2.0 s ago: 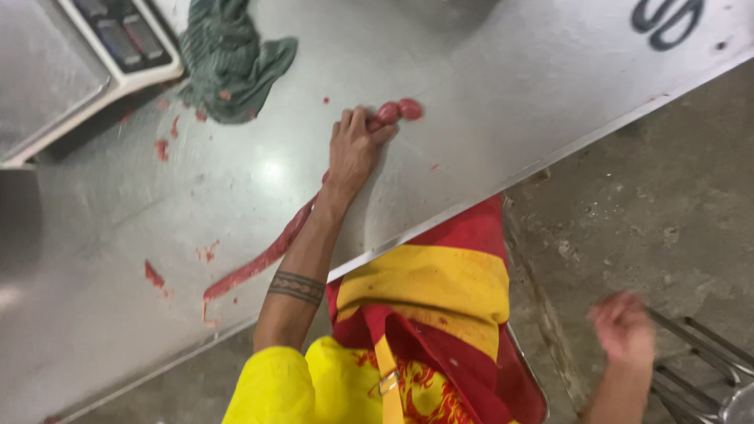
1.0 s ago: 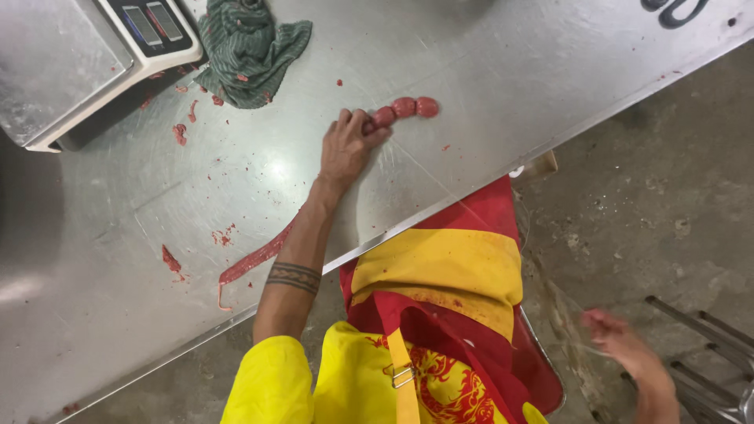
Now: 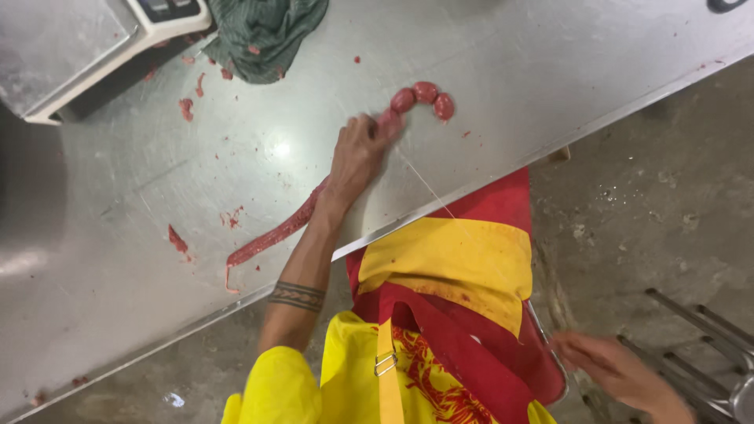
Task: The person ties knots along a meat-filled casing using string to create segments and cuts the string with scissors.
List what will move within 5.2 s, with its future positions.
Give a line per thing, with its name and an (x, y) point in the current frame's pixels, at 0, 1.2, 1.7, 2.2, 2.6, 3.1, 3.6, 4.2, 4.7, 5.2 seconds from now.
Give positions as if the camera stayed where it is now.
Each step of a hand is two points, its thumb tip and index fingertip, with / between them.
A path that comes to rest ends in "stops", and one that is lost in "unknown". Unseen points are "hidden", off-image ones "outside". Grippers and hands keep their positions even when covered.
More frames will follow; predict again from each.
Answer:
red sausage casing with tied links: (391, 118) (383, 101) (368, 120) (382, 114) (381, 109) (364, 102) (364, 107) (364, 129) (377, 99) (429, 65)
thin white string: (434, 194) (479, 144) (489, 181) (499, 212) (494, 168) (474, 204) (489, 185) (503, 200) (483, 183) (503, 170)
left hand: (381, 138)/(385, 124) (369, 147)/(381, 111) (356, 140)/(348, 117) (373, 159)/(379, 148) (365, 147)/(349, 138) (360, 140)/(361, 141) (363, 147)/(366, 145) (372, 163)/(371, 165) (360, 141)/(362, 147) (322, 135)/(319, 138)
right hand: (584, 340)/(575, 329) (748, 224)/(745, 212) (370, 214)/(360, 156) (652, 288)/(650, 284) (409, 126)/(423, 82) (633, 305)/(623, 282) (674, 278)/(714, 242) (428, 208)/(412, 173) (579, 181)/(588, 157) (438, 101)/(454, 48)

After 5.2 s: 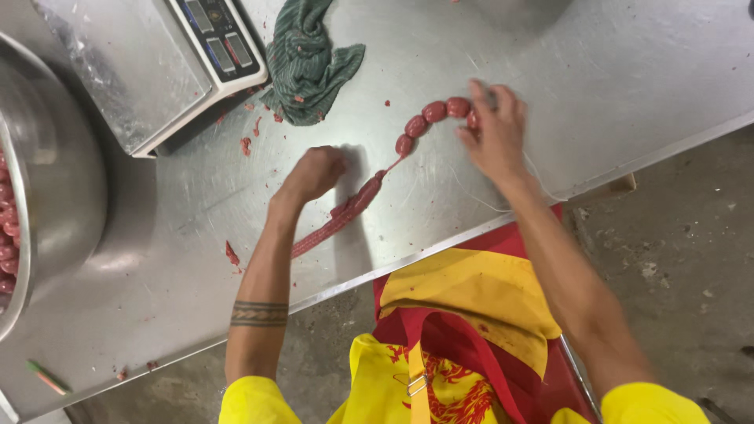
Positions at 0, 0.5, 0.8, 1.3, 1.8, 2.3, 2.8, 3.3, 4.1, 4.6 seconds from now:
red sausage casing with tied links: (416, 126) (458, 102) (458, 102) (389, 144) (383, 156) (399, 136) (427, 144) (427, 144) (409, 143) (403, 146)
thin white string: (524, 203) (614, 260) (480, 215) stops
gray-handled scissors: outside outside outside hidden hidden hidden (665, 91) (653, 100) (528, 173) (491, 168)
left hand: (346, 165)/(344, 167) outside (362, 17)/(357, 16) (343, 236)/(324, 214) (352, 249)/(351, 220) (333, 258)/(347, 240) (266, 229)/(257, 214) unknown
right hand: (459, 133)/(474, 84) (690, 282)/(677, 265) (738, 320)/(712, 315) (675, 233)/(670, 232) (590, 138)/(606, 130) (532, 112)/(552, 98) (616, 97)/(646, 87) (650, 132)/(679, 132) (540, 171)/(532, 172) (508, 181)/(530, 160)

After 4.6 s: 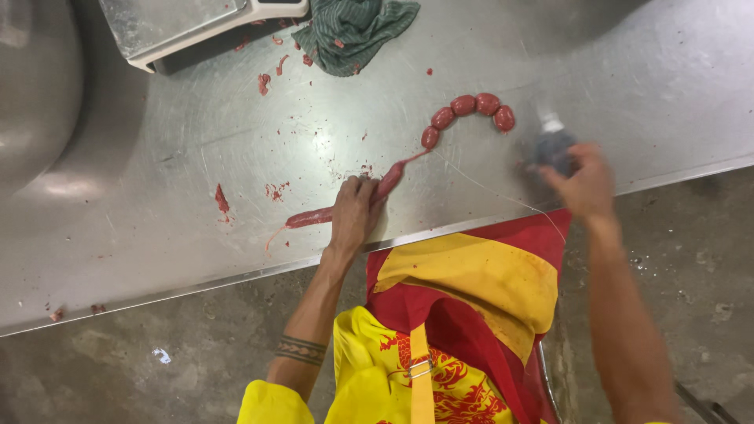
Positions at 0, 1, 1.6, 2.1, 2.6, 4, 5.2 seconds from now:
long smooth meat-filled casing piece: hidden (353, 208) (328, 132) (333, 114) (333, 118) (410, 142) (410, 142)
gray-handled scissors: (553, 144) (461, 189) (634, 112) (684, 105) stops
left hand: (384, 199)/(378, 180) (360, 230)/(353, 200) (313, 123)/(316, 105) (353, 151)/(350, 164) (360, 201)/(365, 209) outside outside
right hand: (536, 173)/(561, 157) (464, 199)/(461, 202) (626, 149)/(656, 147) (595, 113)/(608, 110) (357, 156)/(352, 133) (657, 165)/(654, 170) (668, 181)/(664, 184)

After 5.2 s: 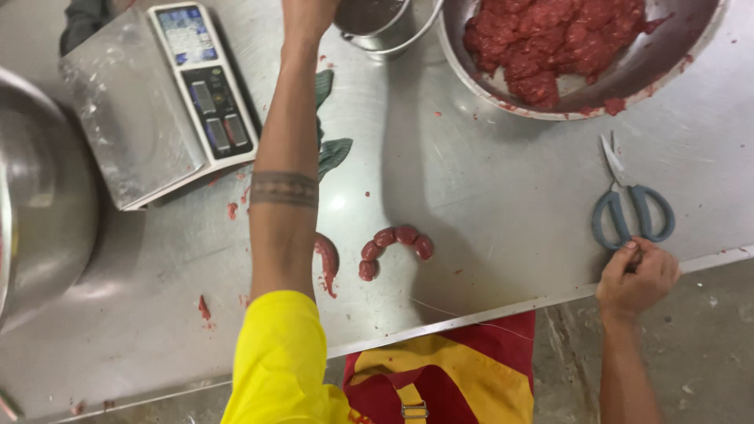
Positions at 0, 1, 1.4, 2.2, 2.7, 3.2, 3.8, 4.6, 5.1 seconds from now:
red sausage casing with tied links: (385, 237) (385, 237) (385, 237) (381, 231) (375, 233) (381, 219) (372, 236) (363, 251) (375, 237)
long smooth meat-filled casing piece: (328, 253) (328, 253) (284, 224) (304, 226) (297, 229) (296, 225) (300, 228) (298, 234) (302, 230)
thin white string: (471, 320) (464, 317) (388, 293) (493, 252) (487, 287) (491, 290) (473, 307) (383, 272) (405, 272)
left hand: outside (413, 349)/(432, 364) (334, 261)/(312, 256) (344, 255)/(350, 262) (351, 275)/(348, 248) (356, 233)/(367, 244) (339, 269)/(346, 275) (303, 279)/(308, 264) (345, 271)/(350, 269)
right hand: (632, 253)/(629, 256) (453, 343)/(445, 314) (415, 300)/(403, 302) (627, 289)/(612, 260) (613, 334)/(605, 327) (611, 369)/(603, 361) (597, 384)/(587, 372) (395, 281)/(390, 280) (387, 288)/(394, 282)

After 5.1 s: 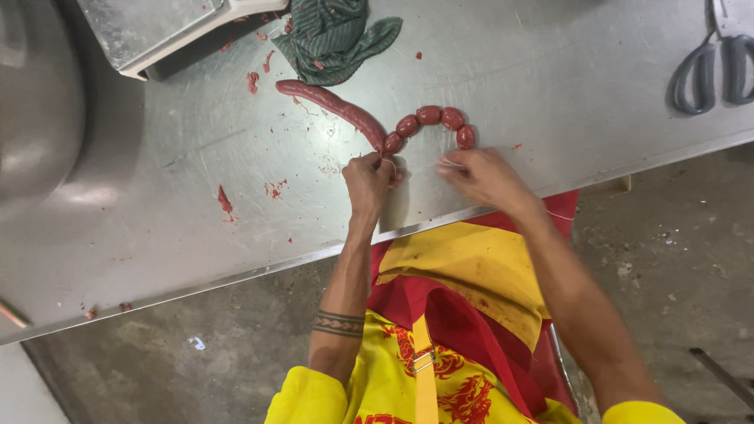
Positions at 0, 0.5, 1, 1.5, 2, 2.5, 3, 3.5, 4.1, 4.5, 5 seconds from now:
red sausage casing with tied links: (429, 115) (436, 116) (431, 125) (426, 128) (386, 148) (366, 153) (366, 151) (374, 145) (379, 144) (376, 157) (376, 168)
long smooth meat-filled casing piece: (341, 107) (349, 105) (347, 105) (343, 104) (338, 116) (324, 125) (323, 123) (323, 121) (328, 121) (334, 131) (338, 141)
thin white string: (448, 165) (505, 188) (510, 194) (509, 195) (476, 173) (440, 201) (484, 212) (475, 214) (480, 215) (488, 219) (458, 194)
left hand: (385, 159)/(390, 159) (392, 167)/(401, 168) (378, 159)/(386, 169) (368, 151)/(377, 166) (350, 180)/(342, 189) (326, 222)/(323, 217) (327, 200)/(312, 178) (344, 195)/(348, 201) (340, 186)/(346, 190) (354, 197)/(363, 210) (362, 212)/(367, 210)
right hand: (442, 172)/(447, 167) (397, 165)/(404, 167) (429, 161)/(434, 161) (429, 161)/(435, 159) (562, 203)/(534, 191) (498, 209)/(481, 201) (353, 226)/(351, 216) (358, 187)/(366, 186) (371, 189)/(380, 192) (366, 173)/(377, 172) (494, 203)/(487, 205)

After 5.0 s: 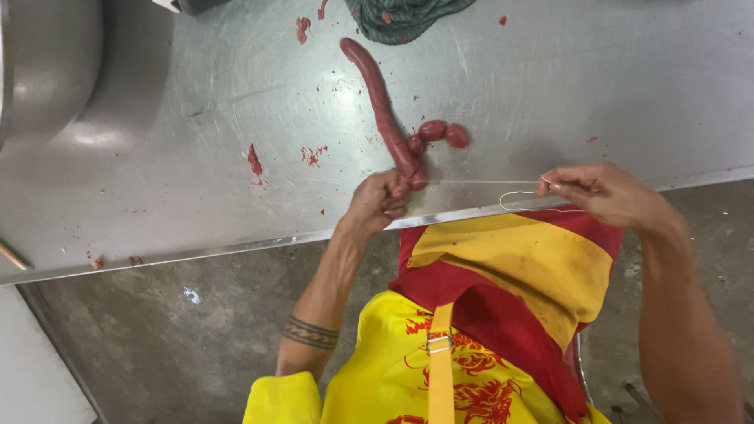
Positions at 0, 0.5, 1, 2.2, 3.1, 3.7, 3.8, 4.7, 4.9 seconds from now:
red sausage casing with tied links: (417, 144) (413, 156) (413, 151) (414, 148) (418, 162) (421, 155) (421, 155) (427, 166) (426, 157)
long smooth meat-filled casing piece: (382, 108) (382, 119) (387, 114) (380, 114) (382, 123) (386, 118) (387, 119) (392, 135) (389, 132)
thin white string: (501, 181) (486, 192) (568, 247) (523, 208) (536, 221) (549, 218) (549, 218) (501, 211) (571, 229)
left hand: (393, 189)/(399, 187) (387, 199)/(386, 204) (402, 233)/(402, 237) (397, 200)/(400, 191) (403, 192)/(402, 200) (409, 182)/(406, 211) (412, 189)/(413, 214) (406, 177)/(413, 194) (402, 207)/(407, 198)
right hand: (539, 195)/(529, 196) (532, 199)/(528, 199) (419, 167)/(404, 163) (404, 184)/(411, 182) (429, 219)/(437, 210) (441, 173)/(440, 179) (441, 160)/(442, 172) (552, 218)/(550, 214) (657, 271)/(640, 256)

